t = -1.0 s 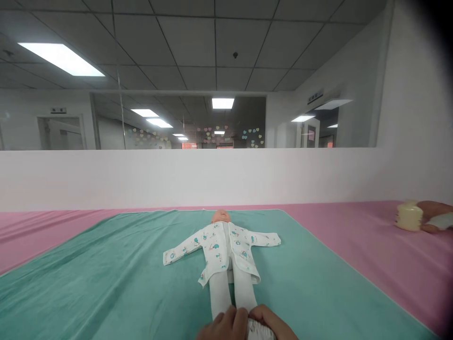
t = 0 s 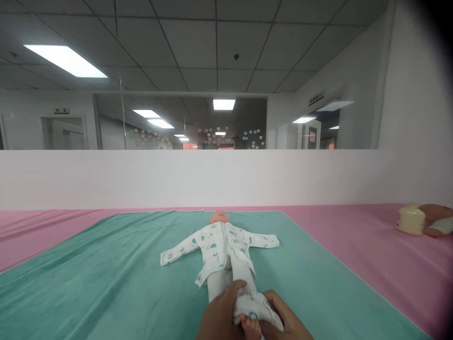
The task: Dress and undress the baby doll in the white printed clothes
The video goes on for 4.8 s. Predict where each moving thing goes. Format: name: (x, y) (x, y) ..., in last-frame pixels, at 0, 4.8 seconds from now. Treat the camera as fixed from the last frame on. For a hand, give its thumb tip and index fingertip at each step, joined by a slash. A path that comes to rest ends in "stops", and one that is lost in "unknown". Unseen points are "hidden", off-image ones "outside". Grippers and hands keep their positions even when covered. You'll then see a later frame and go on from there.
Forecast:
white printed baby pants: (255, 310) outside
left hand: (244, 321)/(245, 286) (139, 295)/(139, 293)
right hand: (256, 316)/(254, 310) (315, 290)/(311, 278)

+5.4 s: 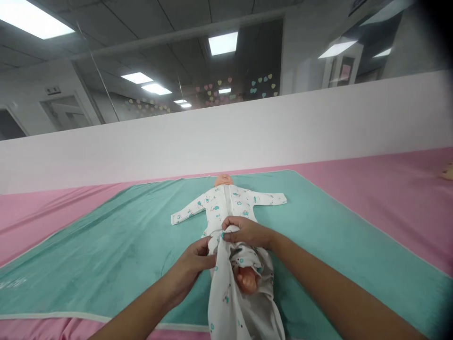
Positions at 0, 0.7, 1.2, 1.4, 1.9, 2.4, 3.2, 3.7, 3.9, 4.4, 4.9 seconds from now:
white printed baby pants: (237, 283) (227, 267) (236, 249) (230, 251) (222, 263) (219, 260) (221, 261) (223, 260) (222, 260) (222, 259) (225, 257)
baby doll with white body: (229, 217) (228, 214) (221, 210) stops
left hand: (223, 260)/(226, 254) (213, 220)/(211, 229) (208, 243)/(223, 241) (208, 223)/(221, 226) (215, 235)/(225, 234) (208, 217)/(220, 218) (213, 224)/(207, 228) (211, 221)/(216, 226) (210, 224)/(212, 230) (212, 224)/(219, 225) (207, 222)/(214, 216)

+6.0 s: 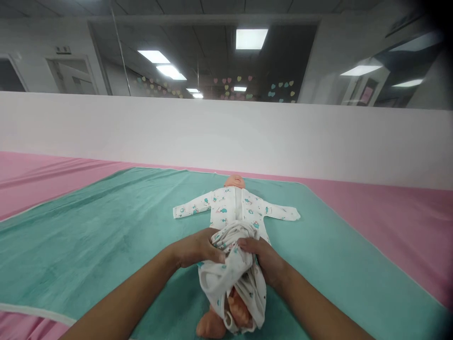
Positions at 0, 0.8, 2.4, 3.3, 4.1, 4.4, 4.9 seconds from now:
white printed baby pants: (234, 272) (232, 262) (217, 324) (229, 286) (224, 277) stops
baby doll with white body: (237, 219) (237, 219) (247, 236) (244, 232) (234, 219) stops
left hand: (230, 258)/(239, 251) (230, 275)/(241, 252) (205, 334)/(212, 309) (203, 296)/(207, 254) (202, 204)/(201, 209) (183, 207)/(182, 198) (220, 248)/(231, 240)
right hand: (238, 245)/(224, 237) (235, 256)/(223, 250) (221, 297)/(214, 277) (233, 272)/(226, 252) (251, 224)/(257, 233) (288, 216)/(294, 223) (253, 241)/(255, 248)

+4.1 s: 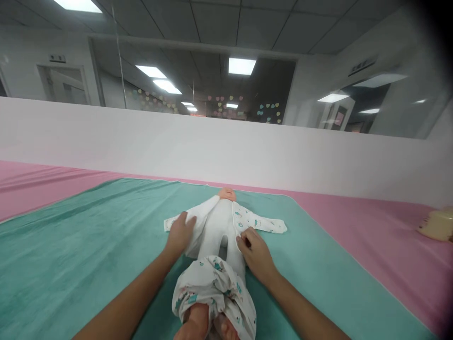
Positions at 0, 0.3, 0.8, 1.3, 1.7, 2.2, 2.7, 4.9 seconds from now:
white printed baby pants: (214, 291) (214, 291) (214, 291) (210, 305) (219, 288) (220, 278) (224, 264) (232, 267)
left hand: (193, 219)/(192, 224) (175, 222)/(174, 213) (211, 264)/(222, 255) (210, 293)/(218, 285) (223, 262)/(230, 256) (219, 240)/(219, 237) (218, 220)/(211, 224) (220, 226)/(224, 231)
right hand: (241, 238)/(247, 247) (275, 229)/(280, 236) (242, 255)/(244, 262) (235, 307)/(237, 292) (249, 256)/(243, 250) (245, 249)/(232, 237) (242, 226)/(235, 220) (243, 234)/(240, 224)

